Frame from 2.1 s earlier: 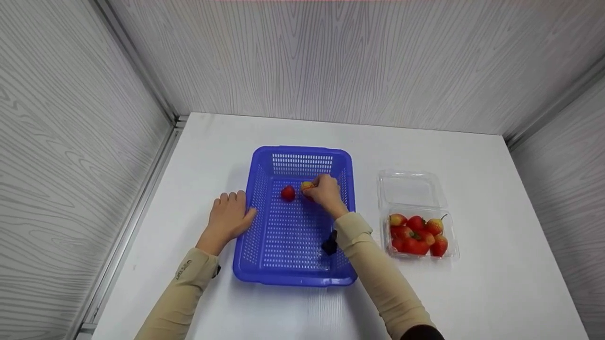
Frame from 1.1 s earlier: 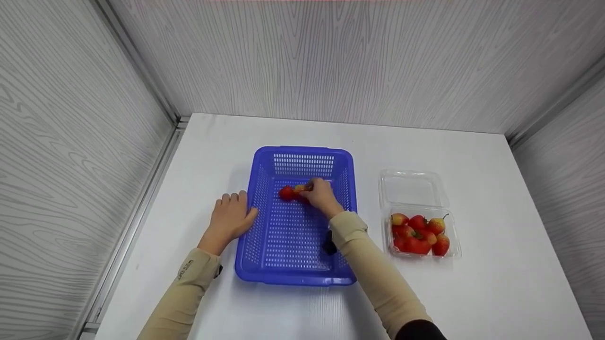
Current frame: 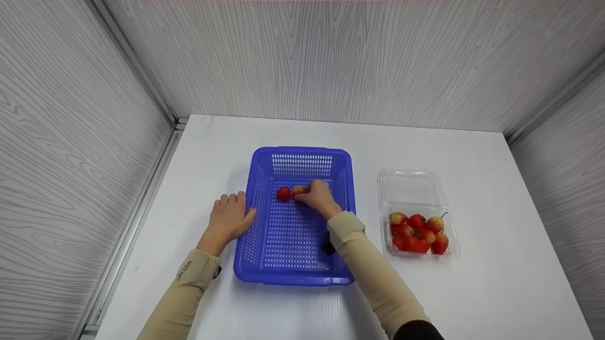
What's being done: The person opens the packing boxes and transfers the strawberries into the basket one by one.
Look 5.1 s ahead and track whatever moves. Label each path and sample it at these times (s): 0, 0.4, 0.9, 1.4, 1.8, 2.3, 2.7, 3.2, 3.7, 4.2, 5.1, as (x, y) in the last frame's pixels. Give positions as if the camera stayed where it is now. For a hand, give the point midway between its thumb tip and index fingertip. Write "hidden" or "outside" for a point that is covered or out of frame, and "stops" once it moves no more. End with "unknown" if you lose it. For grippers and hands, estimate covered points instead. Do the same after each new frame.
red and yellow strawberry: (397, 219) (397, 219) (397, 219) (397, 219) (397, 219) (397, 219) (398, 220) (399, 221) (406, 218) (408, 212) (380, 191)
right hand: (298, 190) (301, 180) (322, 169) (383, 171) (404, 193) (395, 213) (392, 215) (391, 215) (398, 212) (400, 204) (373, 183)

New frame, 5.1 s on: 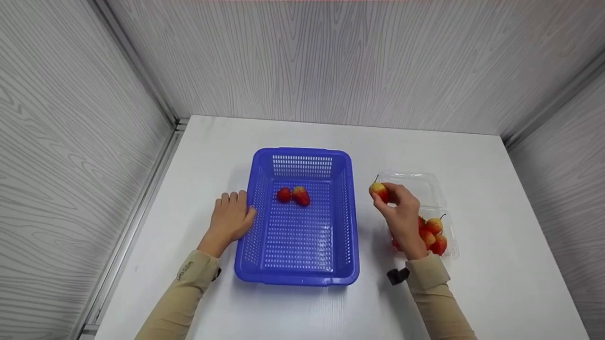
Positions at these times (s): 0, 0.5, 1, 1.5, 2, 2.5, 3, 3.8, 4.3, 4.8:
red and yellow strawberry: (380, 192) (356, 179) (337, 173) (324, 180) (317, 192) stops
right hand: (373, 184) (350, 174) (333, 166) (317, 174) (314, 187) (312, 186) (316, 184) (313, 188) stops

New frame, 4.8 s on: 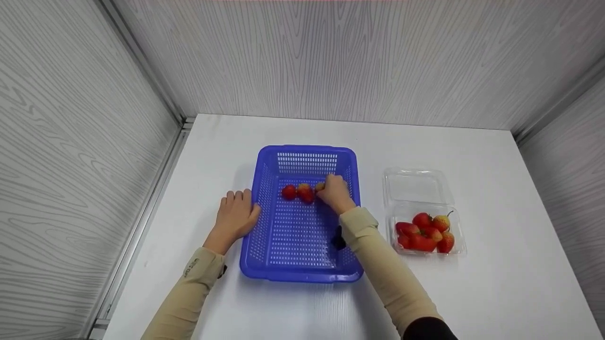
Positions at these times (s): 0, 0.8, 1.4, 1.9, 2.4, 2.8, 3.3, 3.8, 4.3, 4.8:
long strawberry with green leaves: (407, 229) (407, 229) (407, 229) (402, 228) (404, 223) (402, 223) (404, 221) (410, 220) (412, 220) (410, 214)
right hand: (319, 186) (319, 181) (367, 183) (402, 212) (400, 220) (396, 218) (397, 218) (402, 216) (405, 213) (403, 207)

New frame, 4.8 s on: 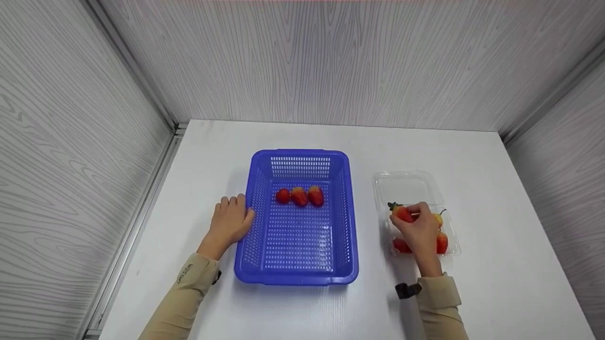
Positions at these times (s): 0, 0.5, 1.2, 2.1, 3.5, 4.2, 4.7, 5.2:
long strawberry with green leaves: (403, 214) (383, 199) (343, 186) (291, 202) (285, 215) stops
right hand: (396, 208) (377, 194) (336, 180) (286, 195) (281, 209) (296, 193) (351, 188) (407, 205)

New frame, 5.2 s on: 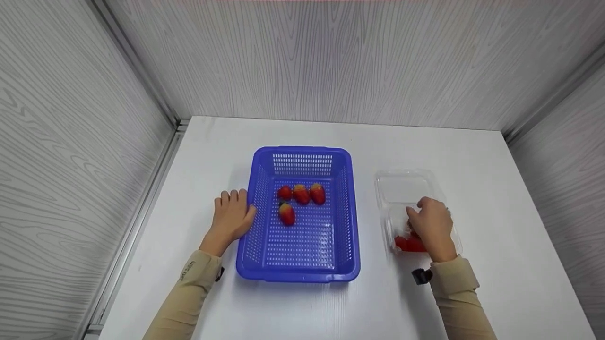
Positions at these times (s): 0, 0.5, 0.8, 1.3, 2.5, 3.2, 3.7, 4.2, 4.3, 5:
round red strawberry: (414, 221) (413, 221) (409, 221) (400, 222) (397, 208) (358, 197) (326, 201) (310, 205) (308, 208) (305, 216)
right hand: (409, 203) (410, 216) (406, 213) (394, 217) (391, 199) (351, 190) (321, 196) (305, 202) (303, 203) (299, 212)

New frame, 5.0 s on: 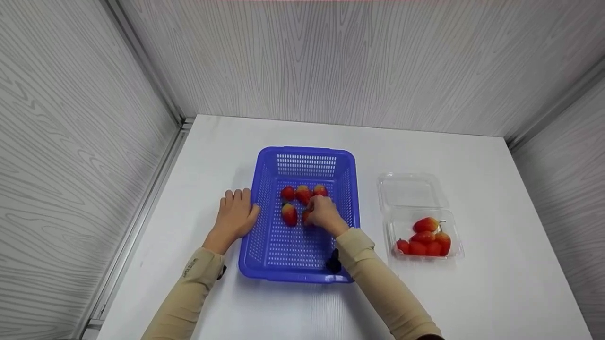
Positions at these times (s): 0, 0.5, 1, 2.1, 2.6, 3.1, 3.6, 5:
yellow-topped strawberry with stem: (425, 226) (425, 226) (425, 226) (425, 226) (425, 226) (423, 225) (421, 224) (404, 225)
right hand: (302, 213) (302, 213) (302, 214) (309, 201) (352, 185) (417, 213) (421, 221) (395, 219)

